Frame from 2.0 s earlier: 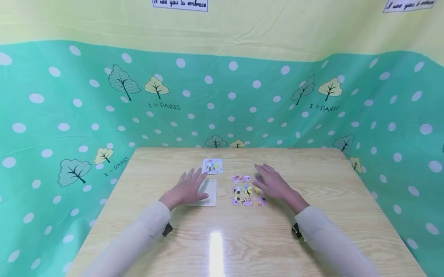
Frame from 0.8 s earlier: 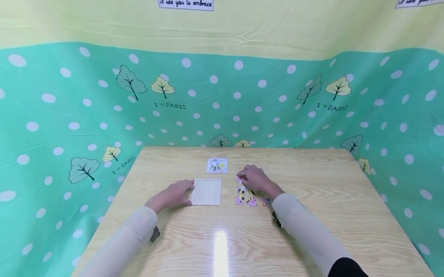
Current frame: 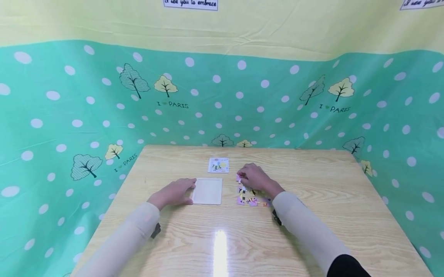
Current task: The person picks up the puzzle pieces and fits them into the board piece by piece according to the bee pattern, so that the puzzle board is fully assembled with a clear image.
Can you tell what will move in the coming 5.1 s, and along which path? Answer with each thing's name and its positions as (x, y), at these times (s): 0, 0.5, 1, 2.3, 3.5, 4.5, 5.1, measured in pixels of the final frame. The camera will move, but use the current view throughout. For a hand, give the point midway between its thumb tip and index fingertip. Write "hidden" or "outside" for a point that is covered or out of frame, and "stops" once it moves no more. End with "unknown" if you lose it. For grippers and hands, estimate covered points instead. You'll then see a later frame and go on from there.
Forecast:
pink puzzle corner piece with red balloon shape: (239, 179) (226, 180) (211, 183) (198, 184) stops
right hand: (236, 179) (222, 179) (208, 182) (197, 183) (208, 179) (234, 175) (245, 179)

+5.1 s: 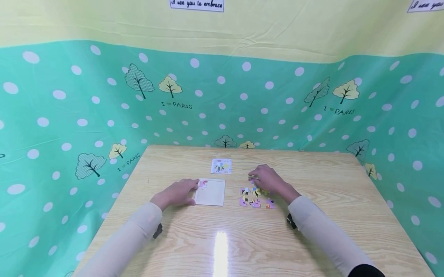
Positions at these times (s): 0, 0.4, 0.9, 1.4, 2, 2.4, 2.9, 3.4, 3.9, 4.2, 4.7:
pink and blue puzzle edge piece: (254, 182) (253, 182) (253, 181) (249, 180) (235, 181) (224, 184) (212, 185) stops
right hand: (248, 180) (251, 181) (251, 181) (247, 179) (233, 181) (222, 183) (211, 185) (207, 186) stops

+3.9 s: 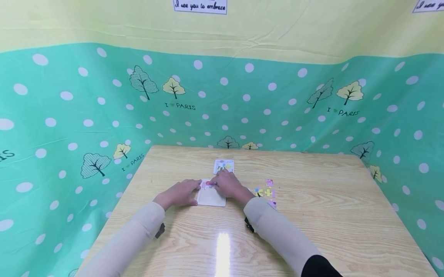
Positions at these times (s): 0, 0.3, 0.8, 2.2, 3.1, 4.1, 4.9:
pink puzzle corner piece with yellow tab: (270, 183) (270, 183) (270, 183) hidden (269, 183) (267, 184) (252, 180)
right hand: (209, 186) (208, 186) (209, 186) (245, 182) (265, 183) (264, 183) (247, 180)

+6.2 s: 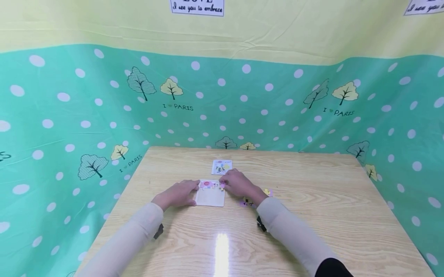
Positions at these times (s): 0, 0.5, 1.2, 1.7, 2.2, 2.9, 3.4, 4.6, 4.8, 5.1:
puzzle piece with black bee tail stripes: hidden hidden hidden hidden (245, 194) (245, 194) (245, 192) (242, 191) (239, 189) (234, 190)
right hand: (218, 186) (215, 187) (215, 187) (219, 183) (227, 182) (238, 189) (241, 193) (238, 191) (235, 190) (229, 190)

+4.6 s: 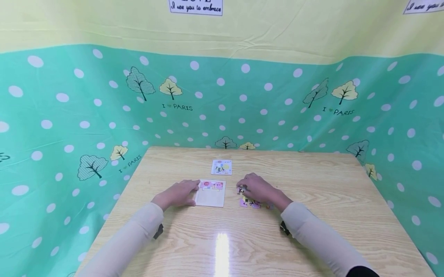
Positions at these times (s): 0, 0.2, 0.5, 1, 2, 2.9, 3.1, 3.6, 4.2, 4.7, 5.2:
puzzle piece with black bee tail stripes: (242, 191) (238, 189) (233, 190) (221, 193) (205, 192) stops
right hand: (237, 191) (235, 190) (228, 190) (216, 193) (199, 192) (198, 193) (198, 193) (199, 193) (201, 192) (212, 188) (225, 185)

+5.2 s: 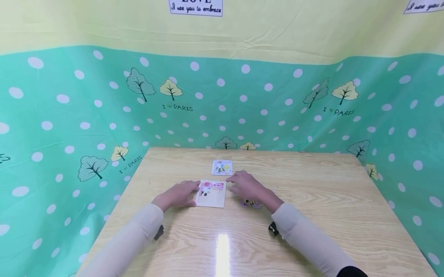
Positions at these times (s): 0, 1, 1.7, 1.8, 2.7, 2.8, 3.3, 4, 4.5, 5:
yellow, black and blue puzzle piece: (257, 192) (256, 192) (257, 193) (257, 193) (249, 191) (247, 190) (237, 192) (222, 193) (213, 194) (211, 194)
right hand: (226, 186) (252, 192) (255, 194) (254, 194) (247, 192) (244, 191) (233, 191) (218, 193) (210, 194) (207, 194)

